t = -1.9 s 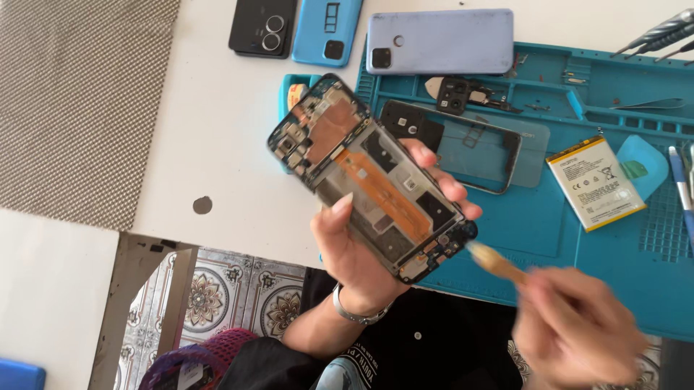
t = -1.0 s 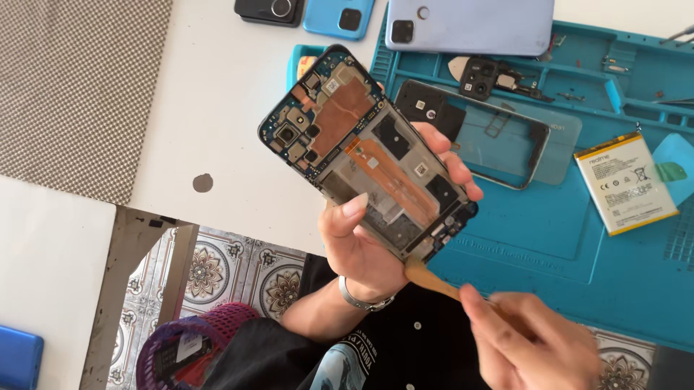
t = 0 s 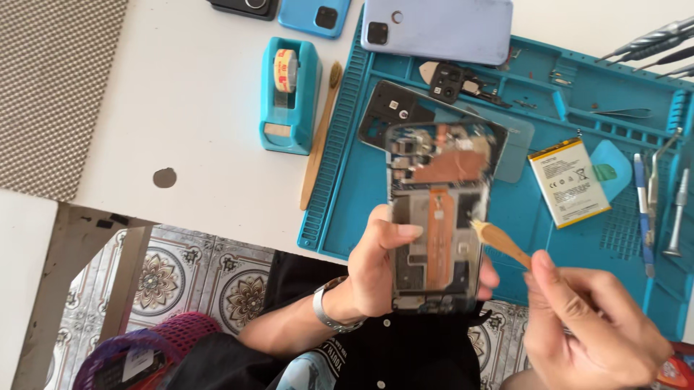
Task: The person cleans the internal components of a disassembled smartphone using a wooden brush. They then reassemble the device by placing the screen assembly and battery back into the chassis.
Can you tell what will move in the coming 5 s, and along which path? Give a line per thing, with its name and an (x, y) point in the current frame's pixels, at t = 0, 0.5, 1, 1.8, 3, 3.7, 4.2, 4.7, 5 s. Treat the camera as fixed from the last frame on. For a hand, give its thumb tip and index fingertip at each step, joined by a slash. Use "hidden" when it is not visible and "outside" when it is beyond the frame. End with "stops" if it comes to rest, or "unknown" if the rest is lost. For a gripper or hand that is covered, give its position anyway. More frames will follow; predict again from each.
opened smartphone with exposed circuit board: (437, 217) (474, 266) (480, 263) (491, 276) (489, 270) (477, 271) (488, 286) (492, 281) (492, 281)
wooden toothbrush with pale bristles: (531, 263) (616, 257) (678, 286) (674, 285) (537, 320) (538, 219) stops
left hand: (412, 220)/(472, 228) (440, 272)/(496, 282) (443, 266)/(496, 281) (457, 291)/(523, 262) (456, 299)/(512, 267) (449, 273)/(507, 262) (460, 286)/(520, 281) (466, 291)/(517, 281) (493, 327)/(516, 284)
right hand: (532, 272)/(541, 252) (611, 265)/(637, 243) (615, 267)/(641, 241) (560, 259)/(575, 253) (552, 248)/(568, 245) (550, 246)/(571, 216) (560, 293)/(551, 260) (556, 278)/(546, 256) (549, 284)/(540, 275)

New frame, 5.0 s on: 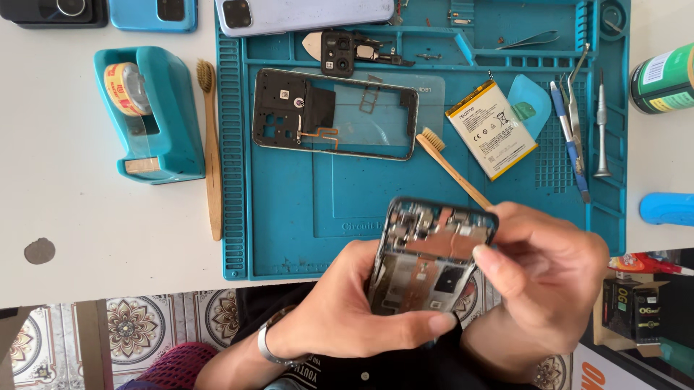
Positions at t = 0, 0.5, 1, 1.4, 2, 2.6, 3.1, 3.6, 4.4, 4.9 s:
opened smartphone with exposed circuit board: (430, 269) (424, 268) (426, 268) (430, 267) (428, 263) (428, 259) (431, 259) (424, 260) (420, 257) (425, 263)
left hand: (434, 327)/(453, 269) (453, 292)/(451, 259) (456, 284)/(429, 245) (458, 285)/(432, 240) (456, 282)/(435, 236) (457, 281)/(424, 243) (457, 282)/(420, 246) (452, 283)/(422, 239) (447, 276)/(409, 232) (448, 283)/(412, 248)
right hand: (488, 255)/(478, 246) (490, 272)/(483, 254) (498, 272)/(487, 255) (491, 265)/(485, 250) (492, 256)/(487, 240) (502, 258)/(505, 226) (510, 258)/(511, 225) (490, 242)/(493, 228) (486, 243)/(492, 222) (496, 254)/(496, 224)

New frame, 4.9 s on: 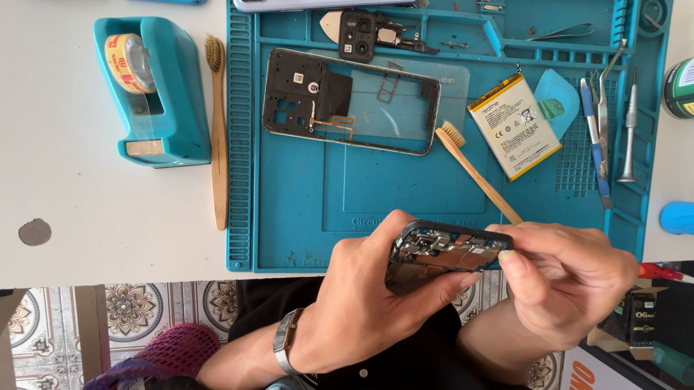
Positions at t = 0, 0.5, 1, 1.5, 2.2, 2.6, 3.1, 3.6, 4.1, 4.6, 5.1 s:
opened smartphone with exposed circuit board: (440, 260) (442, 257) (446, 264) (444, 257) (443, 254) (442, 253) (442, 248) (441, 248) (432, 245) (414, 210) (391, 243)
left hand: (465, 283)/(429, 245) (469, 283)/(431, 245) (472, 288)/(432, 250) (473, 284)/(434, 244) (472, 279)/(432, 237) (472, 278)/(430, 234) (469, 275)/(429, 225) (467, 273)/(426, 226) (462, 260)/(435, 212) (447, 281)/(408, 166) (352, 280)/(331, 175)
right hand: (515, 254)/(516, 222) (511, 253)/(518, 223) (520, 260)/(521, 227) (520, 259)/(519, 224) (503, 260)/(512, 222) (501, 260)/(510, 224) (501, 258)/(510, 222) (499, 258)/(511, 222) (497, 251)/(491, 203) (420, 333)/(482, 191) (419, 273)/(418, 183)

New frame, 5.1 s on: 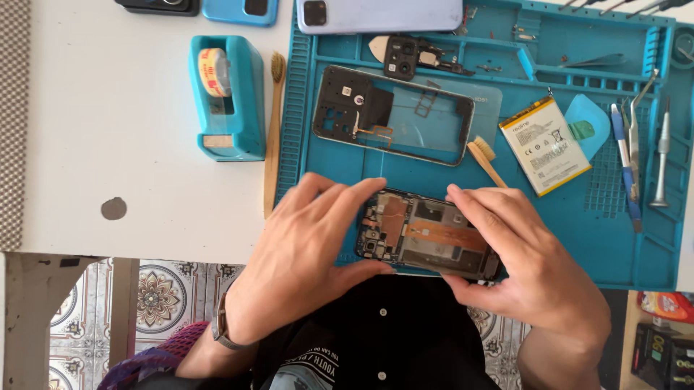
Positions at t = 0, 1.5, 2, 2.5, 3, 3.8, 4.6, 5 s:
opened smartphone with exposed circuit board: (429, 235) (415, 246) stops
phone mid-frame with pale green rim: (393, 116) (491, 112) (529, 140) (521, 161) (477, 197) (422, 249) (418, 244) (416, 238)
left hand: (389, 272)/(380, 176) (324, 228)/(302, 199) (379, 270)/(377, 217) (367, 269)/(350, 230) (369, 272)/(367, 241) (391, 277)/(372, 194) (396, 276)/(381, 217) (393, 272)/(377, 202)
right hand: (448, 277)/(453, 191) (568, 166)/(551, 93) (604, 184)/(566, 130) (602, 223)/(566, 147) (545, 244)/(534, 173) (462, 259)/(480, 218) (429, 276)/(419, 257) (429, 279)/(428, 239)

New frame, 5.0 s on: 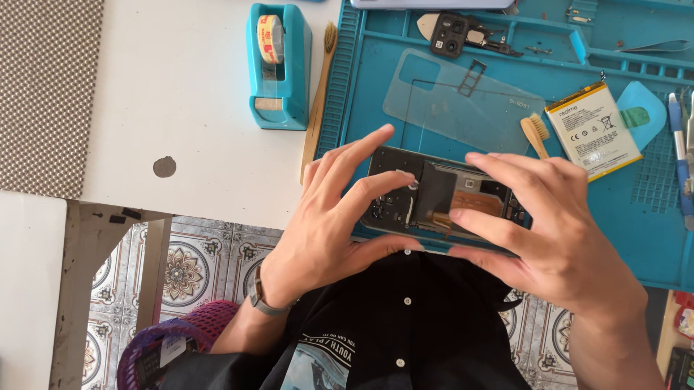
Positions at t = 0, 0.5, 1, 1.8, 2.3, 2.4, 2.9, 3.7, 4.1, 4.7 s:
phone mid-frame with pale green rim: (447, 198) (442, 197) (445, 198) (446, 190) (442, 185) (443, 183) (443, 185) (443, 190) stops
left hand: (416, 251)/(405, 177) (405, 243)/(400, 169) unknown
right hand: (453, 263)/(455, 217) (452, 249)/(427, 221) (455, 250)/(430, 223) (446, 247)/(433, 212) (437, 241)/(428, 213) (436, 240)/(427, 207) (436, 239)/(427, 213) (434, 240)/(424, 218) (433, 239)/(426, 218) (436, 244)/(426, 219)

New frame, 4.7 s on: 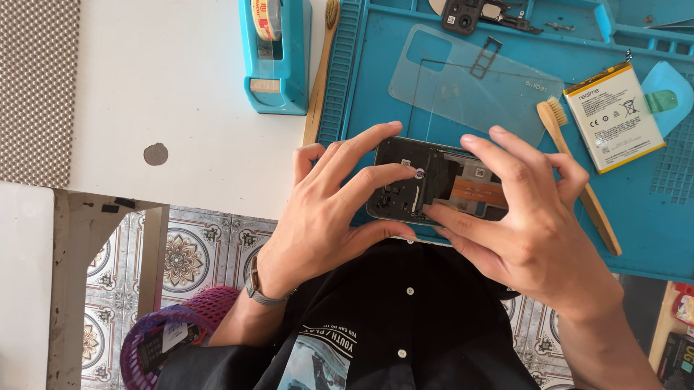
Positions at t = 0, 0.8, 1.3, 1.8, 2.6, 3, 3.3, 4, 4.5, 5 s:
opened smartphone with exposed circuit board: (461, 190) (461, 190) (461, 190) (461, 190) (461, 190) (461, 190) (455, 189) (474, 157) (469, 153) (466, 157)
phone mid-frame with pale green rim: (453, 185) (455, 187) (454, 187) (454, 187) (453, 189) (453, 186) (454, 187) (471, 155) (469, 150) (467, 155)
left hand: (415, 244)/(407, 171) (412, 242)/(407, 166) (412, 243)/(406, 169) (411, 243)/(407, 169) (410, 243)/(407, 166) (410, 239)/(404, 165) (410, 233)/(406, 149) (419, 196)/(419, 113) (417, 198)/(421, 118) (417, 202)/(421, 128)
right hand: (444, 239)/(433, 213) (441, 247)/(439, 223) (441, 243)/(441, 217) (445, 240)/(440, 218) (437, 239)/(434, 202) (435, 236)/(430, 212) (434, 235)/(429, 211) (455, 216)/(445, 179) (466, 189)/(450, 168) (449, 190)/(444, 168)

